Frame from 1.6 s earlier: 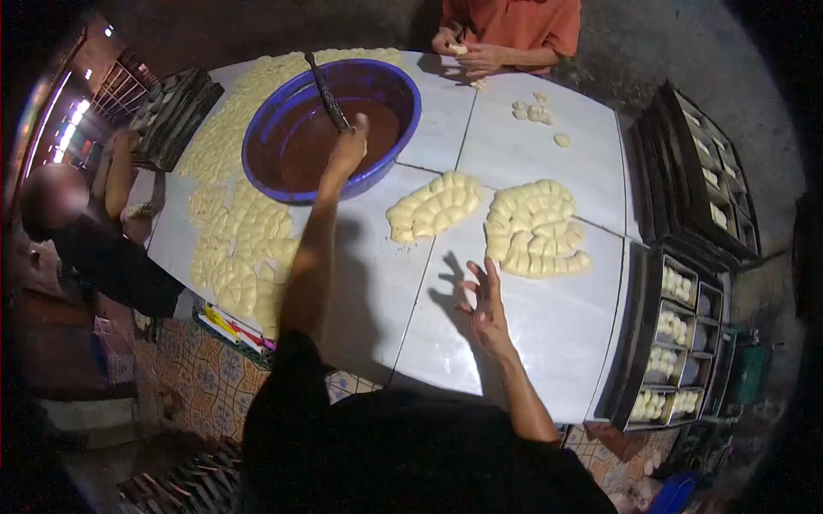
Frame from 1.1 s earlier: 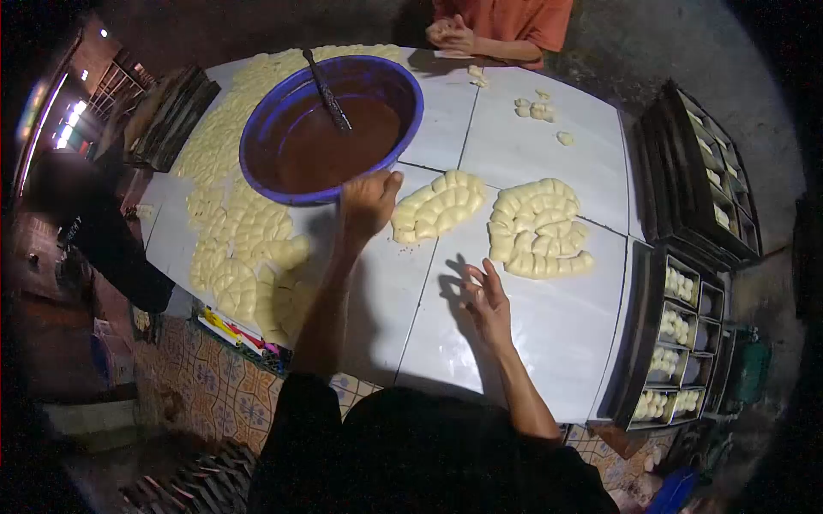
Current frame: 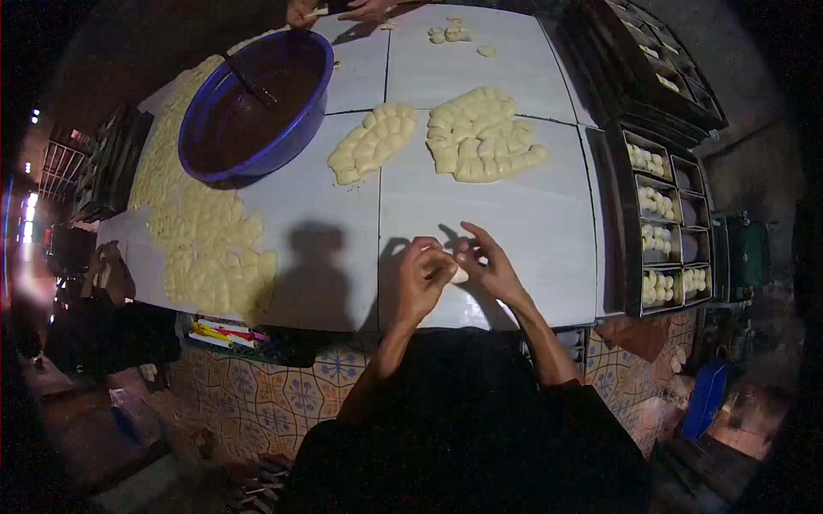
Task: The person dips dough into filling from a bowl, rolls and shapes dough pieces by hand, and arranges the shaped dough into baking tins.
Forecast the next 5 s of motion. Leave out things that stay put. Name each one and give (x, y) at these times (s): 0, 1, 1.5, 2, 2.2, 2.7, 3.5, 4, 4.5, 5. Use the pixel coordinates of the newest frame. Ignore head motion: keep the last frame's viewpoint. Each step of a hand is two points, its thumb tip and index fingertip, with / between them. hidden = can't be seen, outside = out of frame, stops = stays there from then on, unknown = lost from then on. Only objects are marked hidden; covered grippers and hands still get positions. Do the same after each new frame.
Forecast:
oblong slab of cut dough portions: (373, 143) (371, 136) (358, 211) (361, 250) stops
small pale dough piece: (458, 274) (454, 254) (454, 254) (454, 254) (454, 254) (449, 257) hidden hidden hidden hidden
small pale dough piece: hidden hidden hidden hidden hidden (388, 259) (424, 252) (306, 99) (350, 143) (439, 231)
left hand: (455, 266)/(444, 248) (359, 153)/(344, 153) (325, 219)/(311, 204) (437, 245)/(424, 211) (447, 231)/(438, 205) (366, 240)/(385, 226) (418, 252)/(420, 240) (271, 89)/(308, 93) (288, 108)/(336, 132) (435, 234)/(437, 225)
right hand: (457, 262)/(454, 236) (389, 125)/(395, 108) (386, 186)/(382, 166) (480, 196)/(481, 186) (539, 197)/(542, 174) (454, 263)/(449, 244) (422, 244)/(413, 232) (426, 211)/(424, 157) (415, 181)/(403, 172) (443, 232)/(441, 218)

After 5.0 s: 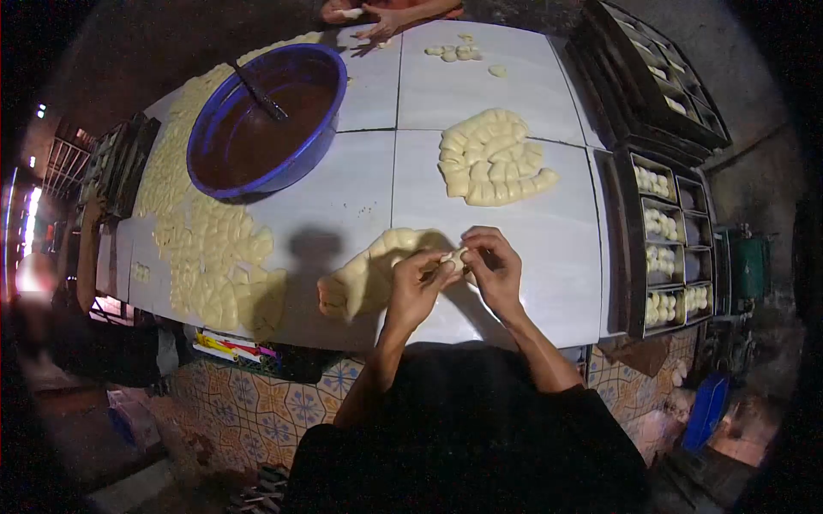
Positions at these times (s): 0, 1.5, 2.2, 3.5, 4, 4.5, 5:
small pale dough piece: (454, 260) (468, 278) (475, 283) stops
small pale dough piece: hidden hidden hidden (292, 149) (408, 213) (468, 281) (492, 298)
left hand: (451, 263)/(451, 253) (398, 272)/(398, 259) (424, 247)/(432, 233) (297, 99)/(301, 125) (369, 194)/(405, 204) (453, 269)/(454, 273) (460, 308)/(459, 293)
right hand: (458, 261)/(456, 248) (474, 288)/(459, 264) (491, 247)/(495, 218) (441, 226)/(438, 184) (430, 223)/(421, 220) (461, 276)/(456, 266) (491, 305)/(499, 271)

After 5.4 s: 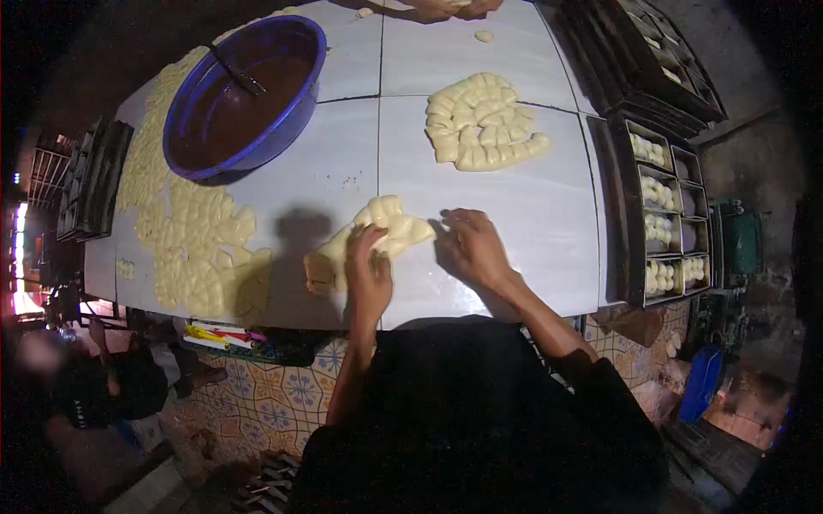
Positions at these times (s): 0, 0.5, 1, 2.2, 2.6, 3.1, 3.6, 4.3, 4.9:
oblong slab of cut dough portions: (364, 242) (364, 242) (364, 242) (364, 242) (364, 242) (364, 242) (364, 242) (342, 253) (347, 252)
small pale dough piece: (488, 256) (486, 236) (486, 236) (486, 236) (486, 236) (486, 236) (486, 236) hidden hidden
small pale dough piece: hidden hidden (439, 239) (365, 137) (424, 221) (467, 268) (491, 248) (479, 248) hidden
small pale dough piece: hidden hidden hidden hidden hidden hidden hidden (441, 189) (448, 230)
left hand: (384, 255)/(380, 232) (413, 237)/(421, 219) (435, 250)/(423, 225) (297, 114)/(360, 127) (427, 231)/(422, 211) (467, 264)/(457, 250) (402, 246)/(400, 237) (394, 236)/(373, 203) (414, 246)/(429, 224)
right hand: (450, 245)/(446, 219) (481, 242)/(474, 203) (444, 243)/(438, 228) (422, 175)/(407, 171) (435, 235)/(431, 215) (469, 254)/(463, 242) (500, 245)/(488, 226) (446, 191)/(446, 182) (464, 266)/(459, 245)

